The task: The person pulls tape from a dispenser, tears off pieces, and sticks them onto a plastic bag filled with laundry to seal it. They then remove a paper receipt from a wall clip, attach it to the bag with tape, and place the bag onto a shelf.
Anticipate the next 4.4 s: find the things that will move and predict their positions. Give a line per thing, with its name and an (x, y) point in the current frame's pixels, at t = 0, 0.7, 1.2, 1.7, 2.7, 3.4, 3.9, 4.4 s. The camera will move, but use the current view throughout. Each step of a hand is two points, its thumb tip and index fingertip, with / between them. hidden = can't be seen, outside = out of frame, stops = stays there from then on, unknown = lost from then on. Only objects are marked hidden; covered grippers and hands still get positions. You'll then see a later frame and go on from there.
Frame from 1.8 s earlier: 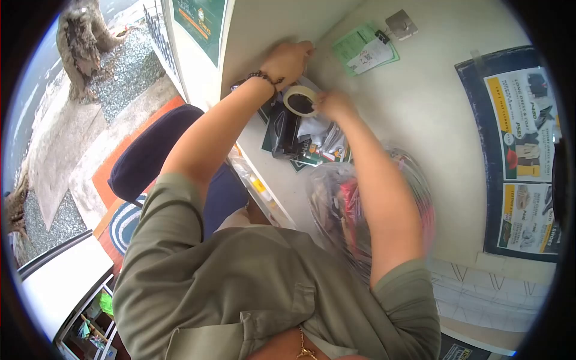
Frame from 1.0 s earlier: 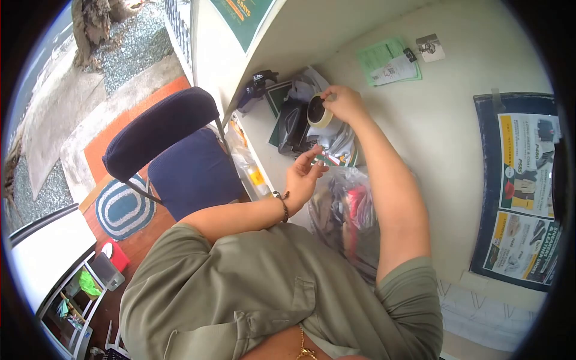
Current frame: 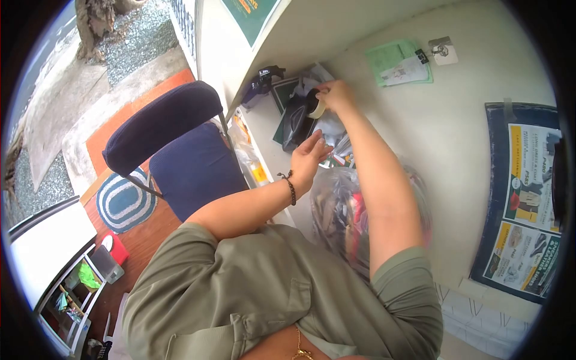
strip of clear tape: (318, 125) (313, 131) (310, 135) (309, 137) (303, 137) (308, 150) (307, 155) (297, 163)
left hand: (322, 139)/(319, 132) (317, 146)/(316, 138) (309, 149)/(307, 142) (309, 153)/(308, 147) (303, 155)/(302, 148) (303, 184)/(302, 174) (279, 169)/(281, 164) (309, 140)/(298, 121)
right hand: (316, 96)/(317, 90) (312, 104)/(318, 89) (326, 107)/(323, 103) (314, 106)/(320, 103) (326, 80)/(331, 89) (305, 160)/(302, 162) (305, 167)/(297, 169) (296, 168)/(291, 172)

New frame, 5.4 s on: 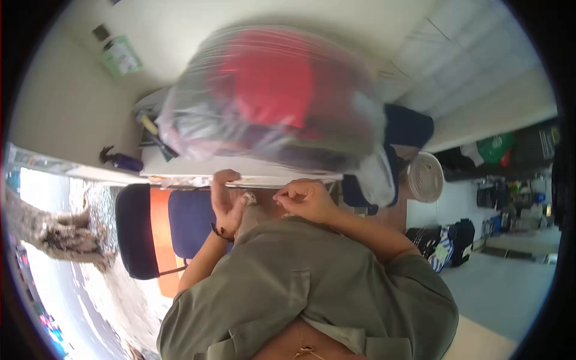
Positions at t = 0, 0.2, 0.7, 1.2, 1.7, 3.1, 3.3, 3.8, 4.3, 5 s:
clear plastic bag of laundry: (273, 101) (273, 101) (273, 101) (273, 101) (277, 95) (282, 101) (282, 101) (282, 101) (283, 110) (269, 111)
strip of clear tape: (275, 203) (358, 214) (416, 231) (360, 236) (235, 205) (239, 152) (300, 153) (406, 143) (387, 130) (360, 117)
left hand: (247, 196)/(236, 174) (342, 211)/(337, 193) (376, 207)/(381, 197) (208, 175)/(186, 169) (185, 113)/(179, 101) (182, 135)/(179, 118) (285, 144)/(281, 134) (425, 127)/(429, 125) (409, 106)/(408, 104) (383, 98)/(391, 81)
right hand: (283, 200)/(294, 204) (365, 210)/(367, 213) (419, 213)/(422, 221) (352, 213)/(365, 220) (229, 185)/(241, 195) (248, 149)/(246, 152) (304, 169)/(302, 164) (410, 150)/(402, 144) (389, 118)/(386, 122) (360, 115)/(362, 121)

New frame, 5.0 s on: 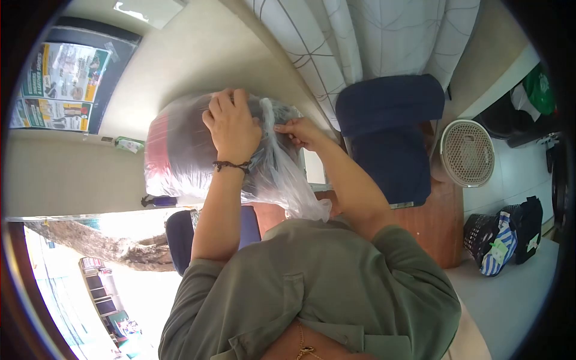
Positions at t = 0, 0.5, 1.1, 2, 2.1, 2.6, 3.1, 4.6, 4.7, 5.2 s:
clear plastic bag of laundry: (225, 148) (225, 148) (223, 149) (222, 149) (222, 148) (222, 149) (226, 151) (213, 145) stops
strip of clear tape: (280, 130) (279, 108) (277, 103) (273, 100) (272, 98) (268, 100) (271, 107) hidden hidden hidden
left hand: (251, 117)/(245, 96) (256, 109)/(247, 94) (257, 113)/(248, 96) (258, 112)/(248, 98) (258, 112)/(248, 97) (259, 107)/(257, 94) (256, 102)/(257, 105) (203, 187)/(186, 165) (196, 206)/(184, 188) (191, 255)/(188, 251)
right hand: (276, 129)/(287, 132) (279, 110)/(275, 99) (281, 100)/(278, 99) (275, 94)/(273, 96) (272, 92)/(271, 95) (278, 96)/(276, 96) (274, 122)/(274, 107) (148, 356)/(119, 302) (124, 343)/(111, 311) (162, 209)/(162, 207)

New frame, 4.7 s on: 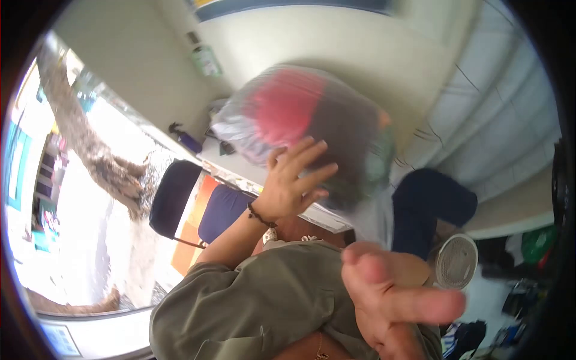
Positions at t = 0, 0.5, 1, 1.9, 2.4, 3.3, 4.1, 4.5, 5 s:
strip of clear tape: hidden hidden (231, 134) (226, 144) (229, 147) (218, 164) (424, 160) (423, 150) (397, 145)
left hand: (325, 190)/(331, 165) (201, 220)/(201, 215) (189, 207)/(190, 204) (211, 123)/(217, 119) (211, 122)/(216, 120) (205, 122)/(215, 108) (426, 137)/(429, 128) (432, 137)/(432, 130) (396, 129)/(396, 127)
right hand: outside/(386, 349) (200, 151)/(201, 148) (229, 137)/(238, 131) (228, 154)/(234, 154) (233, 156)/(235, 157) (217, 169)/(224, 169) (428, 168)/(425, 169) (423, 156)/(417, 157) (399, 152)/(398, 155)

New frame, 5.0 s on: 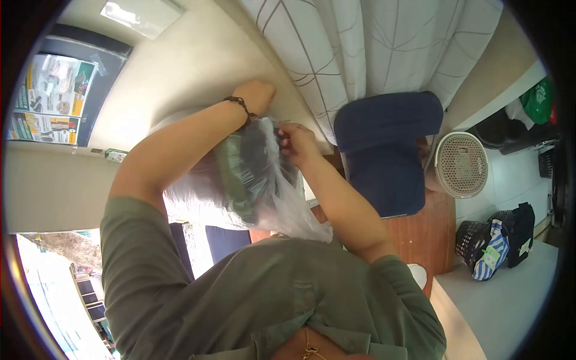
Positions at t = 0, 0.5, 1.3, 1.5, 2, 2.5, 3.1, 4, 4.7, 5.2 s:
roll of clear yellowish tape: hidden hidden hidden hidden (158, 191) (129, 181) (120, 173) (125, 156) (127, 150) (126, 150)
black plastic tape spool: hidden hidden hidden hidden hidden (132, 181) (124, 172) (128, 154) (133, 172) (139, 175)
left hand: (266, 103)/(265, 101) (264, 122)/(260, 114) (261, 136)/(267, 98) (140, 266)/(130, 247) (149, 196)/(148, 189) (121, 193)/(116, 186) (109, 190)/(110, 182) (111, 175)/(115, 166) stops
right hand: (280, 125)/(284, 126) (276, 136)/(287, 137) (303, 164)/(309, 161) (295, 175)/(300, 175) (148, 219)/(146, 217) (108, 209)/(104, 208) (98, 194)/(91, 182) (109, 167)/(113, 161) (119, 168)/(100, 162) (129, 188)/(117, 181)

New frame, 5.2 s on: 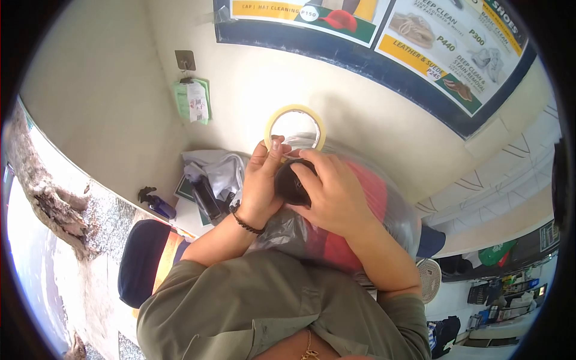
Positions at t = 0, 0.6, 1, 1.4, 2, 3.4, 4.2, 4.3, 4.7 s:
roll of clear yellowish tape: (295, 131) (310, 142) (311, 144) (312, 146) (307, 151) (303, 157) (281, 134) (274, 133) (292, 150)
black plastic tape spool: (294, 182) (316, 145) (316, 147) (314, 150) (309, 151) (304, 162) (304, 175) (303, 187) (319, 154)
left hand: (273, 142)/(282, 138) (293, 156)/(299, 137) (302, 161)/(299, 140) (299, 157)/(298, 137) (284, 146)/(298, 135) (295, 159)/(296, 141) (246, 135)/(262, 119) (240, 129)/(256, 118) (264, 124)/(279, 116)
right hand: (298, 196)/(297, 170) (328, 151)/(332, 133) (332, 146)/(350, 122) (334, 147)/(324, 133) (308, 171)/(323, 129) (302, 175)/(328, 128) (308, 195)/(306, 150) (307, 205)/(302, 159) (314, 177)/(328, 132)

